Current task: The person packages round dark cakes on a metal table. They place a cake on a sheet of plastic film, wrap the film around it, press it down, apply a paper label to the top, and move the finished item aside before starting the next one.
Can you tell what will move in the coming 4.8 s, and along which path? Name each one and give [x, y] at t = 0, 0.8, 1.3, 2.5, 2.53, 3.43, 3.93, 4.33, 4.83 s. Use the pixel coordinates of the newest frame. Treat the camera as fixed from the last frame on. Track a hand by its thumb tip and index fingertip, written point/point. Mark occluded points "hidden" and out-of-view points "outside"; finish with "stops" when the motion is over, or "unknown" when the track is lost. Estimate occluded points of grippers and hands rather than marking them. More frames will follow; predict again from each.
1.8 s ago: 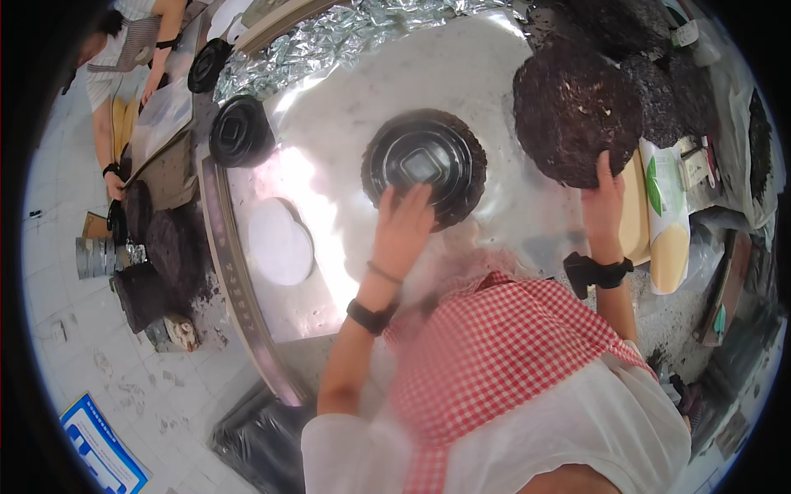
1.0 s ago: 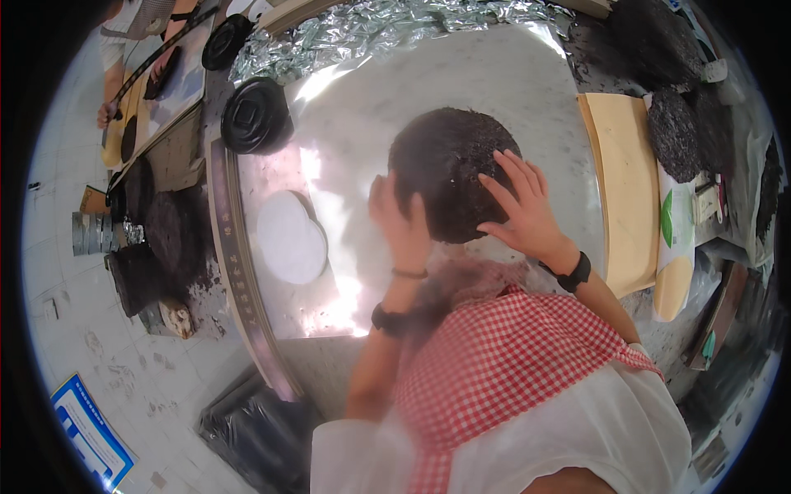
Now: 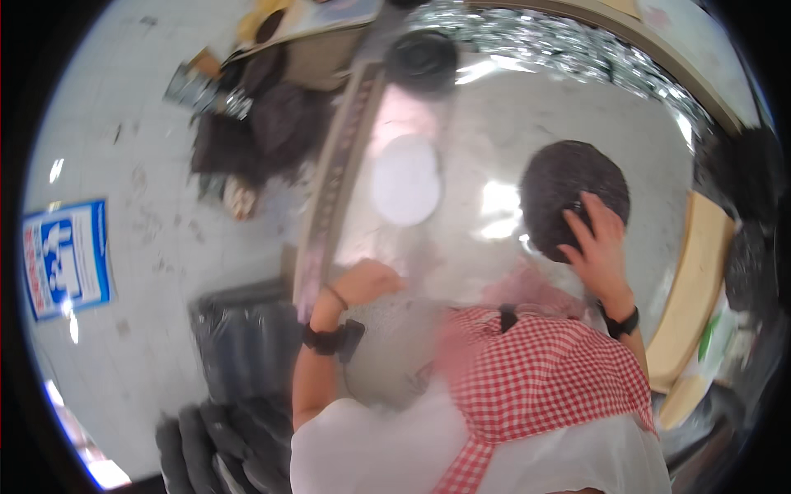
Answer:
dark paper strip with gold lettering: hidden [336, 189] [331, 190] [336, 193] [333, 190] [553, 213] [602, 155] stops
left hand: [394, 282]/[396, 277] [331, 219]/[315, 216] [310, 223]/[310, 217] [336, 215]/[321, 210] [333, 215]/[318, 209] [371, 206]/[376, 190] [479, 229]/[501, 216] [519, 260]/[527, 258] [544, 263]/[545, 259]
right hand: [567, 246]/[571, 213] [584, 276]/[581, 252] [580, 269]/[577, 249] [583, 274]/[580, 256] [583, 274]/[580, 256] [709, 278]/[712, 264] [624, 265]/[629, 257] [592, 276]/[595, 273] [579, 274]/[580, 270]

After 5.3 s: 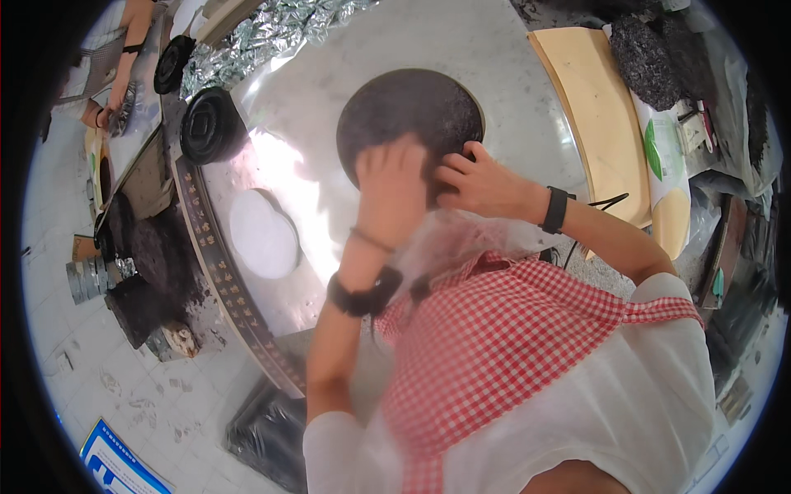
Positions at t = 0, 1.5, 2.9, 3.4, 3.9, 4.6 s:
clear plastic film sheet: [410, 143] [409, 148] [398, 121] [401, 125] [400, 129] [406, 131]
left hand: [422, 190]/[424, 165] [434, 201]/[424, 174] [415, 171]/[386, 143] [412, 159]/[386, 125] [413, 164]/[388, 117] [421, 152]/[383, 103]
right hand: [454, 202]/[453, 199] [458, 195]/[447, 186] [428, 162]/[423, 124] [426, 155]/[398, 108] [421, 152]/[400, 111] [418, 147]/[402, 107]

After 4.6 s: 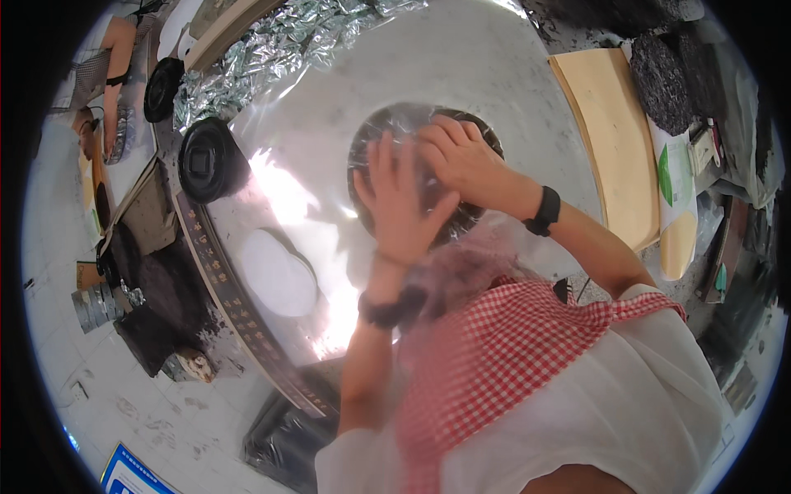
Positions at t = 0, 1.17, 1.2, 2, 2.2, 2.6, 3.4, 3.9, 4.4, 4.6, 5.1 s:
round dark cake: [425, 172] [423, 170] [424, 167] [420, 168] [420, 168] [419, 166] [404, 156] [426, 174] [430, 179] stops
clear plastic film sheet: [423, 167] [423, 170] [424, 167] [420, 168] [420, 168] [419, 166] [404, 156] [426, 174] [430, 179] stops
round green and white label: [676, 173] [676, 173] [676, 173] [676, 173] [676, 173] [672, 161] [751, 168] [429, 177] [428, 179] [416, 187] [421, 180]
round dark cake: [660, 84] [660, 84] [660, 84] [707, 75] [694, 71] hidden hidden hidden hidden hidden hidden
left hand: [442, 195]/[401, 144] [436, 172]/[412, 129] [440, 174]/[416, 129] [419, 166]/[414, 140] unknown
right hand: [435, 184]/[419, 143] [450, 181]/[449, 172] [447, 187]/[445, 176] [693, 89]/[703, 74] [655, 113]/[659, 99] [652, 169]/[656, 166] [760, 205]/[759, 195] [482, 199]/[446, 186] [415, 173]/[402, 129] [401, 202]/[383, 157] [452, 159]/[454, 107]

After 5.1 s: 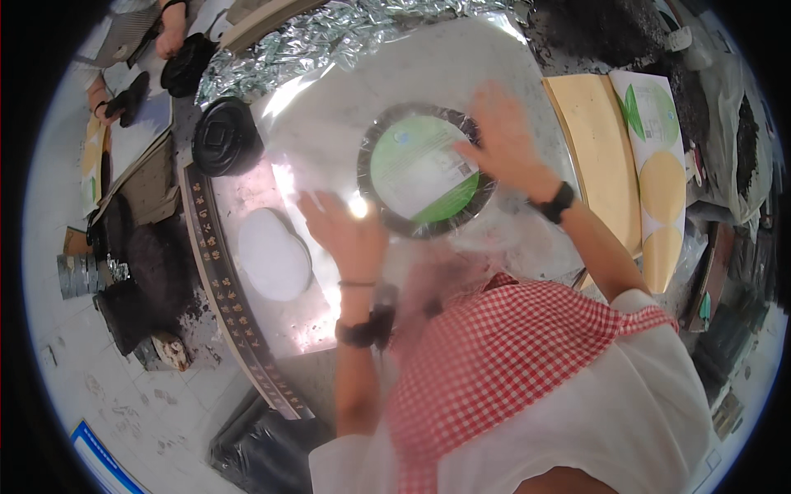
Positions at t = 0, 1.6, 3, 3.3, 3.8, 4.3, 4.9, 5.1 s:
white paper disc: [274, 253] [271, 278] [424, 177] [434, 188] [434, 188] hidden hidden hidden
round dark cake: hidden [619, 17] [561, 84] [439, 121] [578, 88] [569, 110] [580, 121] [577, 119]
round dark cake: hidden hidden hidden [442, 141] [382, 170] [424, 192] stops
round black plastic tray: hidden hidden [228, 141] [228, 141] [228, 141] [228, 141] [198, 136] [197, 138]
left hand: [377, 201]/[345, 178] [281, 293]/[270, 286] [431, 213]/[430, 177] [476, 208]/[448, 159] [357, 221]/[356, 209] [377, 206]/[371, 205] [229, 163]/[224, 157] [227, 160]/[226, 156]
right hand: [453, 153]/[459, 108] [628, 24]/[635, 21] [611, 122]/[605, 105] [472, 221]/[466, 167] [630, 137]/[622, 121] [620, 150]/[614, 135] [621, 176]/[634, 147] [622, 169]/[636, 144]

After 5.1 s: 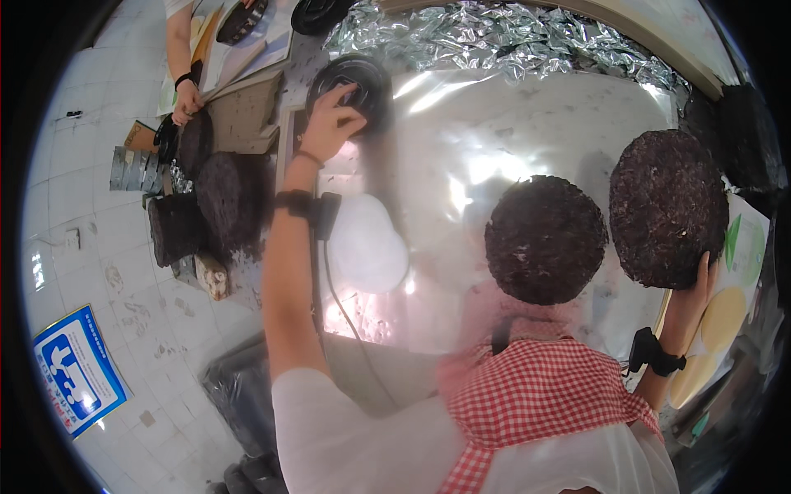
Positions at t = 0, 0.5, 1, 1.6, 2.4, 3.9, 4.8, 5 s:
round dark cake: [669, 209] [657, 200] [582, 190] [536, 217] [543, 268] [540, 218] stops
round black plastic tray: [349, 94] [482, 129] [544, 223] hidden hidden hidden hidden hidden
dark paper strip with gold lettering: hidden [312, 238] [312, 238] [308, 237] [542, 344] [596, 220] stops
left hand: [359, 124]/[359, 120] [397, 163]/[396, 129] [520, 257]/[522, 254] [318, 267]/[300, 262] [432, 349]/[457, 313] [527, 285]/[525, 281] [537, 274]/[540, 270] [536, 275]/[543, 269]
right hand: [687, 265]/[705, 248] [692, 246]/[689, 230] [594, 253]/[601, 228] [558, 279]/[554, 252] [599, 287]/[592, 274] [565, 272]/[565, 266] [564, 277]/[560, 271] [556, 278]/[553, 273]

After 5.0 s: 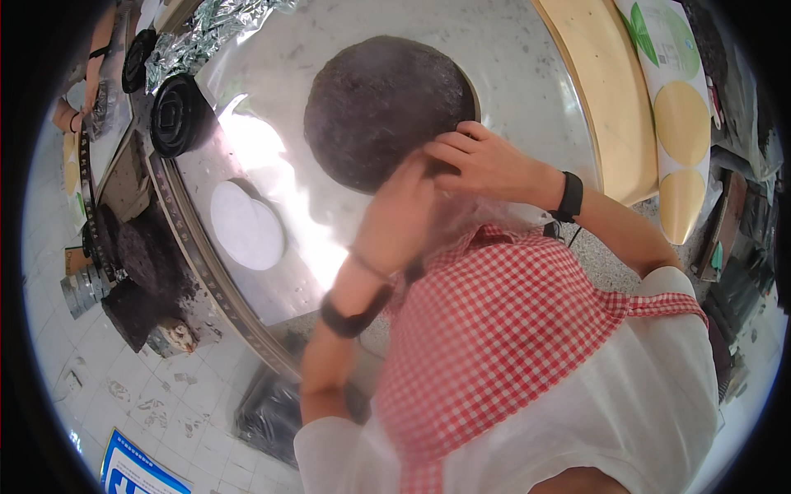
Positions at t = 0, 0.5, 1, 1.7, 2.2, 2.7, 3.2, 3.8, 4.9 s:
dark paper strip with gold lettering: [472, 89] [405, 40] [400, 38] [456, 72] [389, 41] [403, 36] hidden hidden hidden
clear plastic film sheet: [399, 127] [399, 127] [399, 127] [399, 127] [390, 134] [400, 119] [392, 97] [389, 100] [392, 109]
left hand: [421, 190]/[425, 178] [412, 129]/[418, 105] [424, 175]/[416, 174] [375, 257]/[369, 256] [396, 204]/[389, 190] [428, 166]/[420, 160] [423, 156]/[395, 126] [405, 141]/[370, 95] [410, 137]/[356, 83]
right hand: [455, 181]/[447, 176] [454, 181]/[451, 178] [459, 172]/[455, 166] [440, 173]/[434, 167] [443, 177]/[424, 171] [485, 182]/[480, 143] [423, 157]/[408, 124] [418, 128]/[398, 87] [411, 122]/[383, 86]

